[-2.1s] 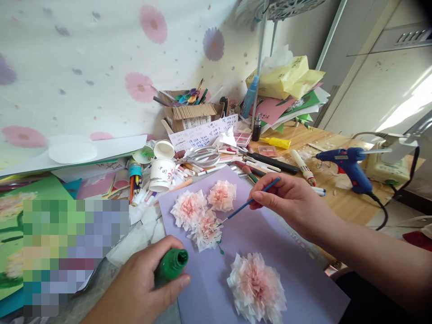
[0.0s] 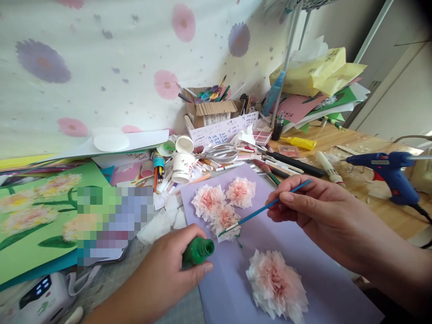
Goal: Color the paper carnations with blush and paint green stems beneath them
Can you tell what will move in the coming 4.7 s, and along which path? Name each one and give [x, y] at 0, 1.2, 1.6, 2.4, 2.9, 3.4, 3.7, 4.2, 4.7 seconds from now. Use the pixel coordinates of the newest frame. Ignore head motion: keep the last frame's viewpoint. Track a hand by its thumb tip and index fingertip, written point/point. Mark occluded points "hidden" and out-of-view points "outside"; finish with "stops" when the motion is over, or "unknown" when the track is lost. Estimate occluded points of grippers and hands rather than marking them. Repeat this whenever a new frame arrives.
blue paintbrush: [265, 208] [276, 209] [279, 200] [274, 200] [275, 201] [274, 201] [275, 201] stops
right hand: [280, 192]/[281, 198] [291, 199]/[290, 199] [284, 190]/[289, 195] [274, 194]/[281, 198] [274, 193]/[282, 197] [275, 195]/[282, 198] [275, 194]/[283, 196] [277, 196]/[285, 198] [278, 194]/[286, 196]

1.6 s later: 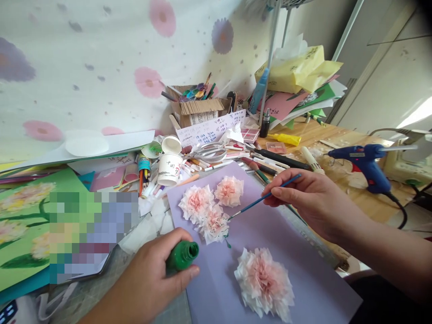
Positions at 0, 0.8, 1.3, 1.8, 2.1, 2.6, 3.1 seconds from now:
right hand: [267, 188]/[273, 193] [258, 193]/[266, 196] [258, 192]/[267, 195] [260, 194]/[267, 195] stops

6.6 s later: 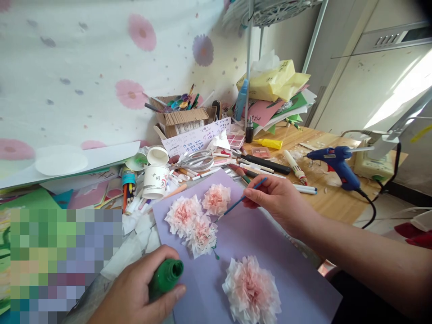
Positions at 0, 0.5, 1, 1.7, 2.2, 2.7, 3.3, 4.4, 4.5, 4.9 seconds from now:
green paint bottle: [167, 275] [173, 276] [174, 273] [169, 268] [171, 268] [176, 272] [172, 275] [174, 279] [173, 280] [176, 276]
blue paintbrush: [242, 199] [251, 206] [238, 232] [216, 250] [222, 265] [228, 251] [229, 262] [239, 259] [236, 269] [232, 285]
left hand: [179, 281]/[175, 282] [180, 292]/[175, 285] [183, 290]/[175, 283] [179, 278]/[176, 270] [178, 278]/[176, 271] [192, 283]/[184, 267] [182, 297]/[189, 262] [191, 310]/[191, 264] [191, 312]/[191, 265] [197, 296]/[190, 269]
right hand: [237, 195]/[248, 196] [254, 187]/[261, 195] [251, 209]/[253, 216] [226, 244]/[224, 247] [231, 262]/[223, 280] [232, 235]/[242, 250] [232, 257]/[238, 265] [244, 260]/[240, 260] [245, 267]/[239, 277] [240, 279]/[242, 296]

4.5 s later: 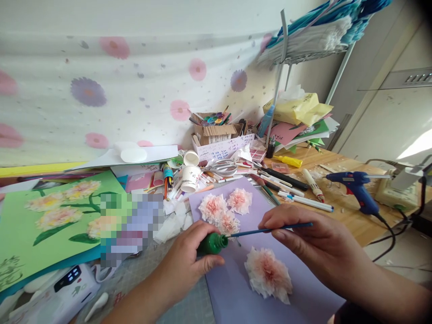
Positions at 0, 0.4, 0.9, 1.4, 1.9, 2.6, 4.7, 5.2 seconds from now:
blue paintbrush: [267, 230] [264, 238] [266, 234] [263, 238] [263, 230] [269, 218] [265, 199] [263, 199]
left hand: [230, 259]/[220, 242] [231, 255]/[220, 244] [232, 259]/[220, 245] [230, 256]/[220, 245] [228, 255]/[219, 243] [222, 251]/[216, 237] unknown
right hand: [272, 232]/[269, 233] [269, 236]/[270, 243] [269, 231]/[273, 239] [268, 236]/[267, 244] [268, 226]/[269, 231] [277, 208]/[276, 217] [268, 191]/[273, 199] [265, 190]/[269, 198]

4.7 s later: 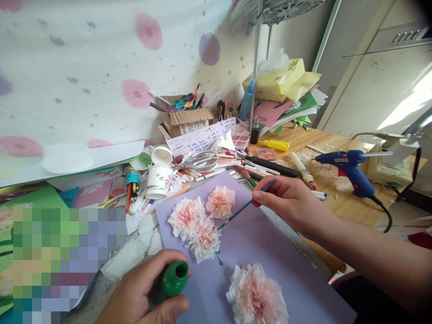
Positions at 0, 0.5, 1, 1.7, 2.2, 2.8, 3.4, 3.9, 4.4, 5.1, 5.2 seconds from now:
right hand: [250, 194]/[258, 203] [246, 193]/[253, 202] [247, 194]/[254, 202] [250, 194]/[257, 203] [252, 195]/[257, 203] [250, 196]/[255, 202] [251, 198]/[255, 205] [250, 197]/[256, 205] [250, 194]/[257, 202] [242, 199]/[249, 205] [242, 199]/[248, 205]

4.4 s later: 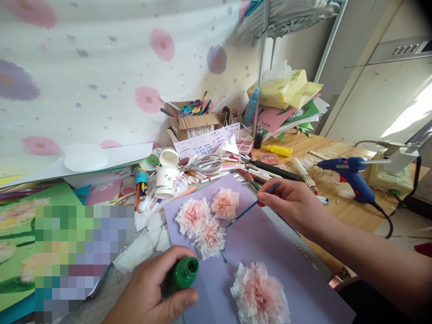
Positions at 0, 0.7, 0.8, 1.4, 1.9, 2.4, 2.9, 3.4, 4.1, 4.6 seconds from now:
blue paintbrush: [252, 205] [246, 207] [245, 207] [245, 207] [245, 206] [245, 205] [248, 201] [241, 209] stops
right hand: [254, 195]/[261, 203] [247, 199]/[253, 205] [247, 199]/[252, 205] [247, 199]/[253, 206] [244, 196]/[251, 201] [249, 197]/[253, 204] [251, 192]/[256, 200] [244, 201]/[248, 208] [249, 197]/[253, 205] [244, 200]/[250, 207]

